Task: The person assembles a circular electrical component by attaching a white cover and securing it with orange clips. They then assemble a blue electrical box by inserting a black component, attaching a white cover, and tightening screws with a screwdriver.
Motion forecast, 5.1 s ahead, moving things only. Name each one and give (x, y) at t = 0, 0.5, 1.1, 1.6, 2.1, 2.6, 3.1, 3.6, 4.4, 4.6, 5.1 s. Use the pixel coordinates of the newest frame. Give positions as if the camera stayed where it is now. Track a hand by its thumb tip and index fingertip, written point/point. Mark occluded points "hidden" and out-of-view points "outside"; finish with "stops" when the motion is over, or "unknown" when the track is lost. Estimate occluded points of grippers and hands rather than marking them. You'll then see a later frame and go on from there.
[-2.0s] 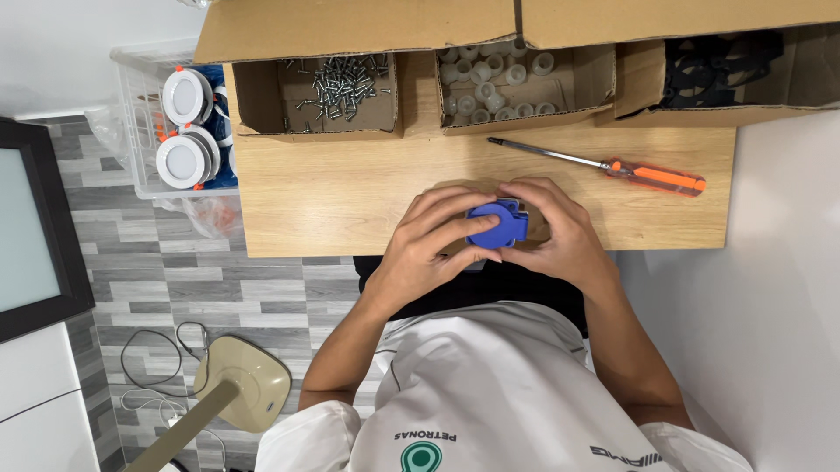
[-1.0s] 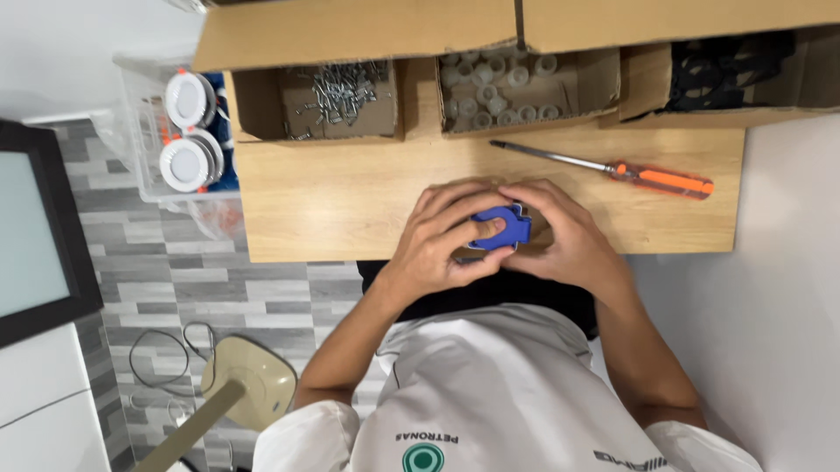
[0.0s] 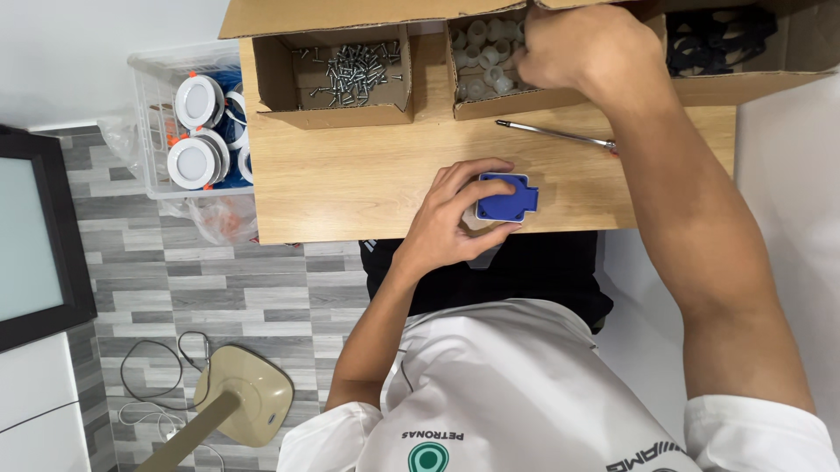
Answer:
white electrical socket box with blue lid: (503, 199) (504, 199) (500, 200) (499, 199) (494, 195) (494, 198) (496, 203) (493, 206) (500, 225) stops
white plastic cable gland cap: hidden hidden (536, 74) (561, 193) (535, 198) (532, 203) (532, 201) hidden hidden hidden hidden
left hand: (518, 225)/(511, 191) (517, 224)/(511, 192) (513, 222)/(508, 185) (509, 222)/(501, 173) (508, 220)/(496, 170) (510, 221)/(498, 173) (508, 220)/(499, 186) (505, 227)/(493, 194) (507, 237)/(500, 218) (505, 240)/(502, 223) (508, 237)/(499, 217)
right hand: (541, 55)/(550, 59) (548, 64)/(537, 25) (541, 84)/(544, 68) (556, 203)/(559, 169) (536, 208)/(533, 188) (533, 208)/(531, 191) (529, 207)/(532, 195) (532, 205)/(525, 207) (546, 207)/(532, 231) (542, 210)/(538, 230) (544, 224)/(535, 214)

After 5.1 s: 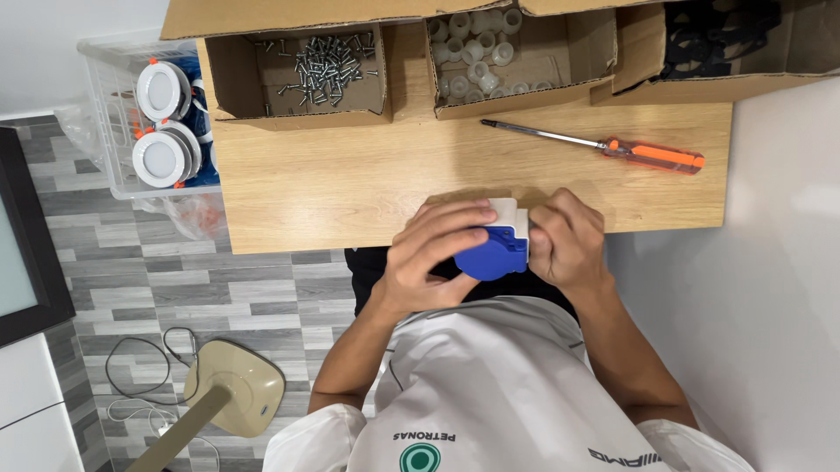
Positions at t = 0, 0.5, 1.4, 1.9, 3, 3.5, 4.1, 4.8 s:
white electrical socket box with blue lid: (493, 243) (501, 222) (473, 211) (474, 206) (476, 207) (465, 217) stops
orange-handled screwdriver: (602, 146) (602, 146) (616, 171) (554, 117) (423, 56) (592, 133) (623, 195) (602, 216)
small silver screw: hidden hidden hidden hidden hidden (405, 107) (425, 199) (424, 210)
left hand: (501, 255)/(491, 235) (497, 241)/(510, 244) (486, 226)/(471, 189) (494, 228)/(476, 180) (495, 232)/(480, 185) (406, 197)/(383, 171) (430, 204)/(427, 191) (425, 209)/(421, 200)
right hand: (538, 233)/(528, 220) (538, 177)/(538, 225) (648, 188)/(674, 176) (674, 169)/(668, 102) (486, 79)/(514, 50) (720, 162)/(725, 120) (768, 215)/(749, 174) (736, 242)/(746, 210)

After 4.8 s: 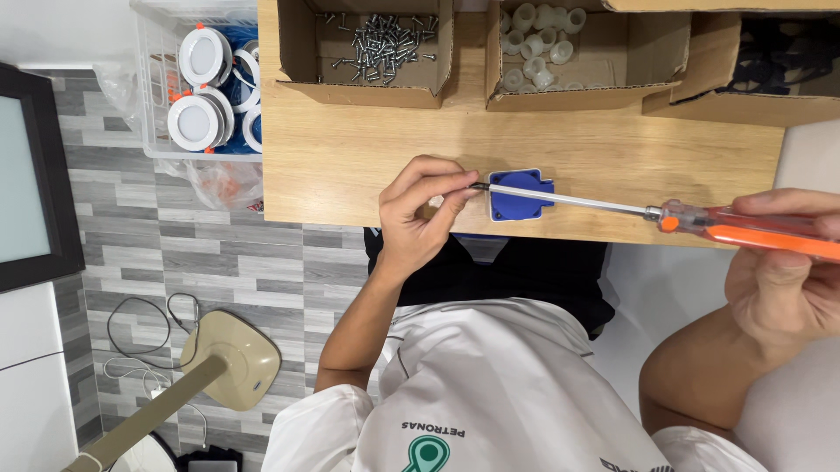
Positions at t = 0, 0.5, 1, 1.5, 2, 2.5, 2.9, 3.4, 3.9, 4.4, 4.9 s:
orange-handled screwdriver: (652, 214) (666, 198) (663, 172) (659, 136) (634, 153) (607, 157) (619, 161) (613, 154) (618, 170) (611, 169) (601, 172)
small silver screw: (471, 186) (475, 195) (509, 182) (551, 164) (550, 170) (554, 174) (562, 172) (556, 173) (558, 174) (554, 176) (550, 177)
left hand: (473, 185)/(472, 174) (483, 204)/(479, 190) (536, 205)/(531, 185) (562, 231)/(542, 148) (559, 228)/(541, 164) (559, 226)/(548, 174) stops
right hand: (799, 251)/(812, 220) (814, 226)/(786, 178) unknown

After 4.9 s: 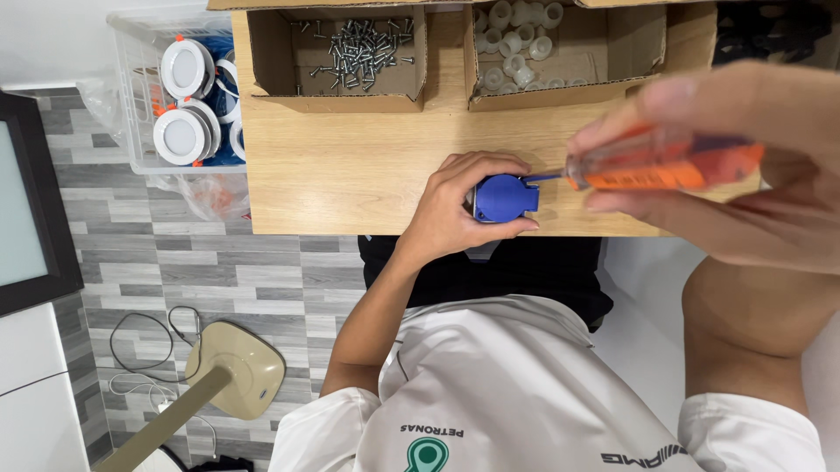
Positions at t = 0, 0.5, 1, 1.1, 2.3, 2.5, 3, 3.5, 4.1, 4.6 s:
orange-handled screwdriver: (572, 172) (569, 180) (562, 181) (560, 179) (572, 190) (574, 197) (567, 182) (576, 208) (558, 188) (554, 174)
right hand: (606, 184)/(571, 142) (527, 218)/(636, 115) (575, 220)/(590, 128) (560, 214)/(600, 104) (559, 226)/(624, 132) (617, 231)/(607, 179) (522, 200)/(644, 151) (641, 206)/(577, 191) (638, 188)/(588, 157) (586, 214)/(610, 110)

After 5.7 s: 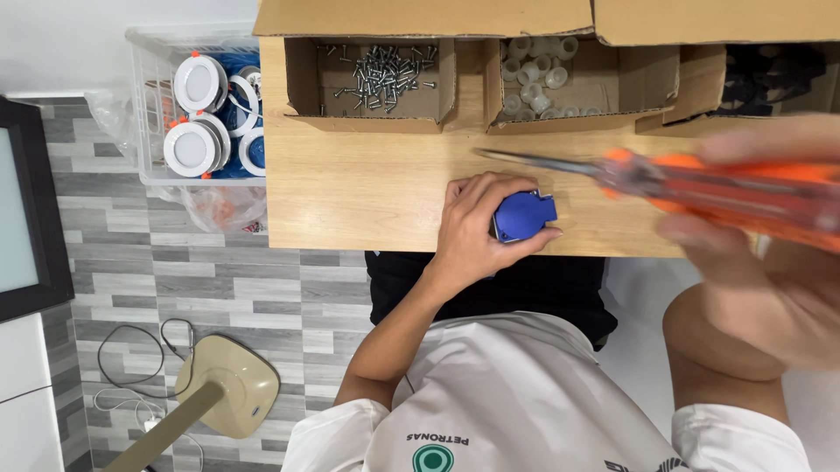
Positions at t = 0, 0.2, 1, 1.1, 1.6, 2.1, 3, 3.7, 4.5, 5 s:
orange-handled screwdriver: (598, 170) (498, 102) (468, 48) (469, 48) (556, 99) (651, 217) (646, 231) (680, 241) (614, 237) (616, 244)
small silver screw: hidden hidden hidden hidden (419, 64) (481, 183) (485, 213) (527, 243) (548, 237) (553, 241)
left hand: (561, 231)/(534, 189) (557, 233)/(537, 186) (556, 230)/(537, 187) (557, 230)/(536, 186) (550, 234)/(523, 179) (475, 205)/(463, 176) (486, 218)/(488, 205) (538, 250)/(529, 193) (533, 240)/(533, 188) (533, 241)/(535, 189)
right hand: (664, 200)/(699, 157) (568, 171)/(543, 153) (485, 71)/(514, 49) (486, 70)/(518, 49) (619, 124)/(712, 120) (743, 242)/(812, 229) (731, 253)/(806, 239) outside/(805, 198) (649, 265)/(706, 203) (621, 282)/(745, 211)

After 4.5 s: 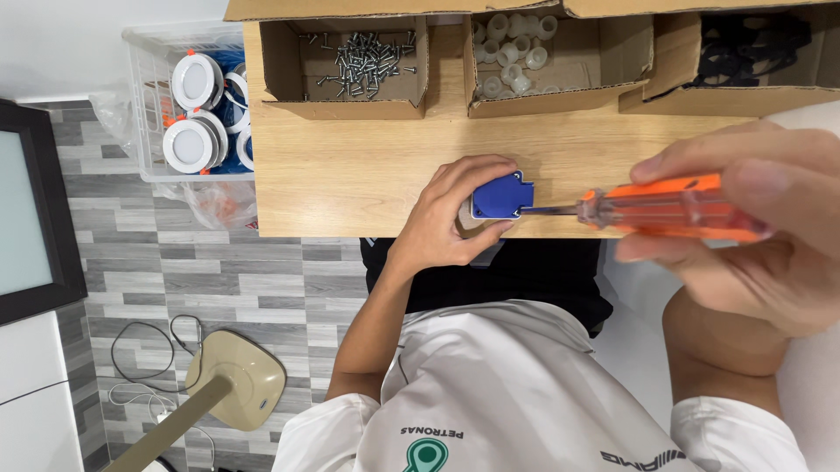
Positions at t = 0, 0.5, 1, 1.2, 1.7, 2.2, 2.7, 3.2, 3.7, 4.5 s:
orange-handled screwdriver: (581, 210) (576, 213) (581, 216) (585, 214) (577, 221) (581, 229) (569, 224) stops
right hand: (618, 237)/(668, 171) (588, 254)/(689, 169) (595, 253)/(695, 142) (588, 268)/(680, 147) (600, 269)/(598, 207) (667, 258)/(636, 218) (555, 288)/(656, 211) (597, 263)/(591, 199) (578, 268)/(637, 198) (543, 267)/(640, 182)

